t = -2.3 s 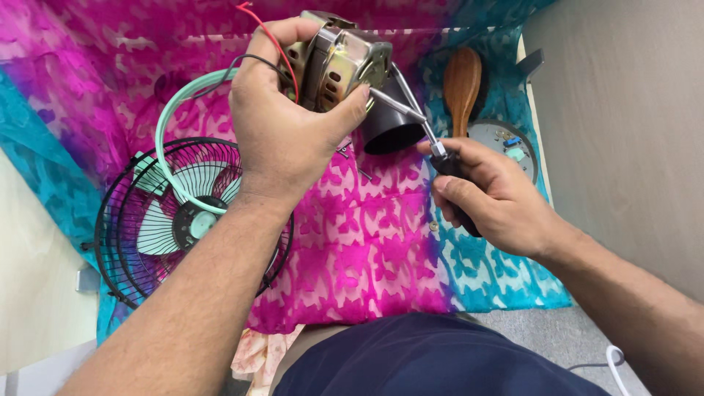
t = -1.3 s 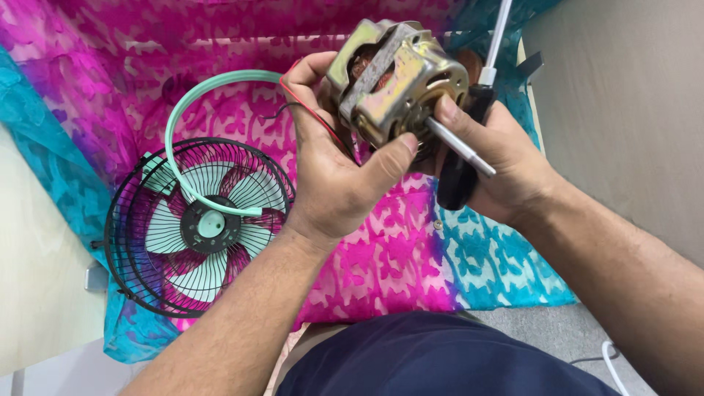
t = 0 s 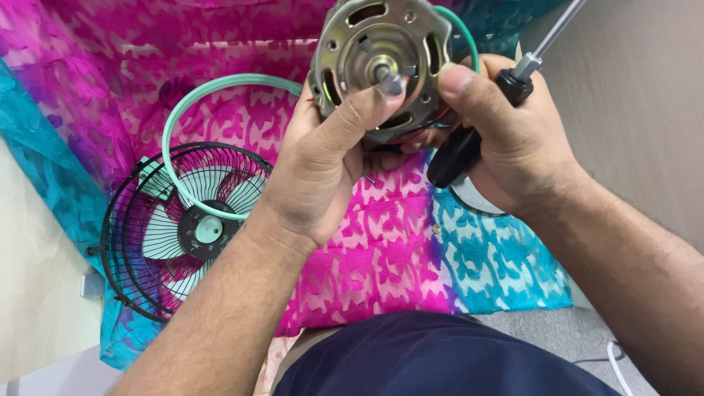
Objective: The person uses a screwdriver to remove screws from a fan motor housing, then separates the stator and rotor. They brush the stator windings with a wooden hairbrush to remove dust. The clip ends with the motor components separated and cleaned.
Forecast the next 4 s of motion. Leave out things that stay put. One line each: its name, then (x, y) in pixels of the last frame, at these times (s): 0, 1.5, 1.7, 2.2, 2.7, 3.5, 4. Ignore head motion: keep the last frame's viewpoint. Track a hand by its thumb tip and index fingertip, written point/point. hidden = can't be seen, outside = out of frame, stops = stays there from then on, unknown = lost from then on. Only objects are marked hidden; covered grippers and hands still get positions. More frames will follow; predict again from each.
stator with copper windings: (374, 130) (323, 101) (332, 104) (382, 125) (346, 144) (314, 151) (303, 172)
metal motor cover with rotor and shaft: (380, 64) (338, 82) (353, 90) (399, 112) (401, 108) (429, 169) (384, 227)
vented metal motor end cap: hidden (301, 120) (304, 108) (347, 122) (309, 139) (293, 191) (287, 207)
left hand: (391, 84)/(396, 55) (316, 79)/(349, 91) (348, 98)/(336, 88) (399, 135)/(366, 95) (338, 125)/(346, 110) (263, 127)/(331, 148) (262, 162)/(319, 169)
right hand: (454, 70)/(428, 88) (428, 224)/(436, 194) (430, 169)/(438, 141) (416, 147)/(438, 77) (440, 115)/(436, 96) (446, 145)/(413, 161) (376, 246)/(386, 217)

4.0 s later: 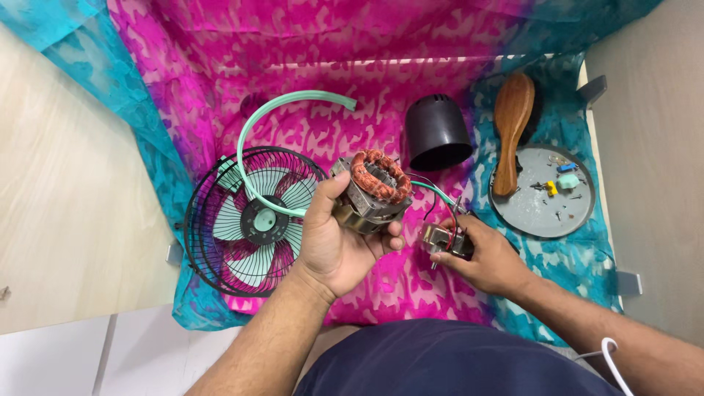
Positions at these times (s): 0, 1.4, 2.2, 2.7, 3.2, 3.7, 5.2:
stator with copper windings: (376, 184) (487, 167) (537, 177) (525, 203) (465, 194) (373, 213) (364, 119)
metal motor cover with rotor and shaft: (445, 240) (410, 267) stops
vented metal motor end cap: (361, 215) (450, 172) (410, 162) (398, 242) (373, 237) stops
left hand: (342, 173)/(390, 182) (486, 201)/(454, 129) (391, 148)/(436, 145) (385, 259)/(397, 218) (454, 230)/(421, 162) (371, 201)/(378, 196) (315, 95)/(368, 94)
right hand: (435, 258)/(447, 230) (497, 172)/(454, 175) (589, 147)/(515, 159) (533, 181)/(512, 195) (457, 203)/(456, 204) (476, 200)/(478, 196) (532, 144)/(552, 127)

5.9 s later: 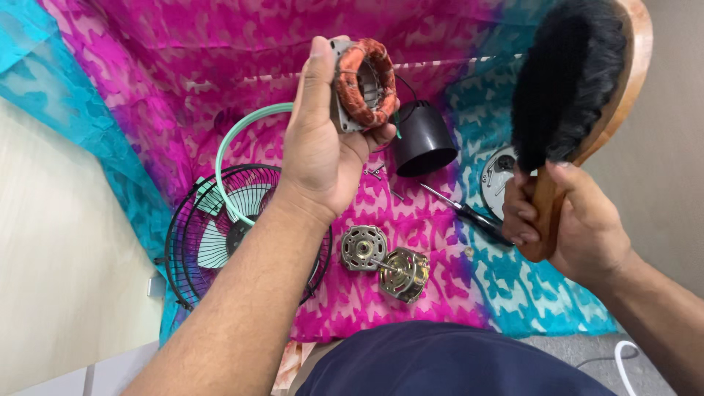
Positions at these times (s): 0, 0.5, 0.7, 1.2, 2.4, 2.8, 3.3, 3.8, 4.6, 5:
stator with copper windings: (362, 86) (368, 128) (369, 135) (381, 132) (329, 109) (348, 131) (363, 175) (407, 206) (409, 177) (366, 180)
wooden brush with black bristles: (583, 105) (454, 144) (492, 96) (473, 109) (427, 171) (428, 160) (418, 117) (455, 106) (480, 104) (403, 164)
left hand: (313, 47)/(360, 52) (354, 82)/(370, 89) (340, 85)/(372, 105) (370, 86)/(383, 102) (338, 109)/(312, 74) (317, 121)/(343, 108) (327, 134)/(361, 126) (443, 231)/(413, 138) (394, 173)/(408, 154) (314, 147)/(347, 138)
right hand: (551, 167)/(530, 192) (469, 173)/(496, 175) (493, 148)/(502, 169) (492, 142)/(494, 193) (450, 206)/(451, 230) (435, 209)/(465, 206) (436, 163)/(454, 189) (444, 171)/(433, 196) (431, 180)/(413, 186) (429, 202)/(438, 220)

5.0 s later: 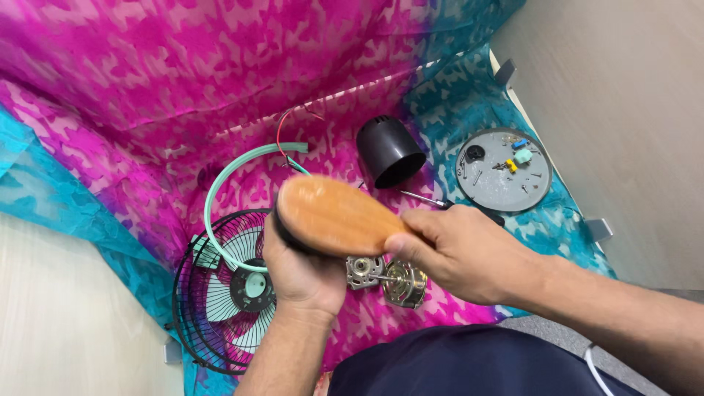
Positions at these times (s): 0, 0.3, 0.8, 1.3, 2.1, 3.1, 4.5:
stator with copper windings: (333, 224) (313, 228) (332, 247) (284, 199) (271, 197) (252, 176) (252, 172)
wooden brush with black bristles: (352, 220) (359, 198) (313, 206) (313, 247) (330, 127) (336, 125) (338, 155)
left hand: (278, 203)/(307, 186) (275, 207)/(303, 185) (265, 215)/(299, 187) (245, 207)/(273, 188) (189, 159)/(278, 148) (176, 154)/(253, 143) (194, 148)/(236, 136)
right hand: (397, 235)/(412, 244) (393, 218)/(418, 219) (357, 224)/(394, 226) (370, 251)/(398, 236) (383, 168)/(403, 190) (391, 169)/(414, 203) (383, 191)/(410, 202)

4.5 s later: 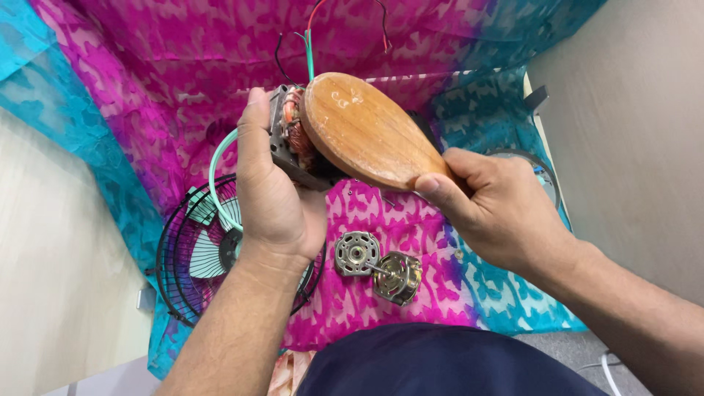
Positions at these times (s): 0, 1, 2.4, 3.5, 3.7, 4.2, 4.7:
stator with copper windings: (299, 134) (293, 134) (343, 189) (292, 154) (283, 148) (309, 138) (344, 212)
wooden brush with black bristles: (380, 137) (367, 148) (370, 126) (342, 175) (355, 180) (354, 191) (347, 161)
left hand: (250, 98)/(292, 95) (319, 134)/(294, 102) (310, 154)/(328, 129) (215, 145)/(305, 127) (214, 139)/(309, 133) (258, 146)/(313, 141) (300, 160)/(339, 144)
right hand: (420, 181)/(439, 198) (428, 171)/(436, 237) (410, 166)/(420, 197) (384, 220)/(433, 215) (391, 222)/(442, 211) (395, 227)/(444, 215) (395, 201)/(434, 208)

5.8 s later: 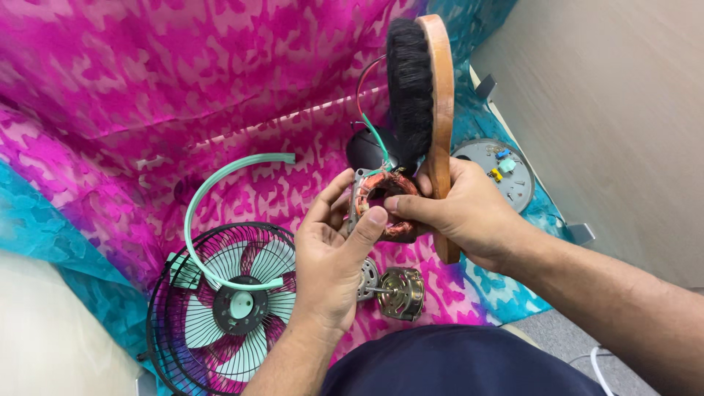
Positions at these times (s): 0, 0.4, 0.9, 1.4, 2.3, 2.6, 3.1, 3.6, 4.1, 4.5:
stator with copper windings: (384, 205) (374, 233) (286, 197) (312, 247) (337, 241) (293, 219) (313, 238) (333, 223) (352, 231) (327, 209)
wooden brush with black bristles: (429, 116) (379, 138) (349, 238) (323, 202) (331, 182) (369, 187) (358, 204) (395, 174) (408, 177) (397, 186)
left hand: (378, 212)/(356, 173) (396, 238)/(373, 205) (253, 203)/(301, 196) (240, 215)/(308, 200) (283, 210)/(337, 205) (249, 198)/(299, 191) (254, 209)/(319, 187) (346, 231)/(333, 180) (375, 246)/(359, 181) (282, 200)/(313, 173)
right hand: (389, 202)/(407, 192) (385, 215)/(399, 218) (383, 268)/(397, 267) (353, 222)/(394, 227) (367, 207)/(396, 224) (405, 206)/(444, 236) (392, 227)/(405, 228) (434, 177)/(458, 211) (443, 176)/(465, 212) (431, 194)/(455, 226)

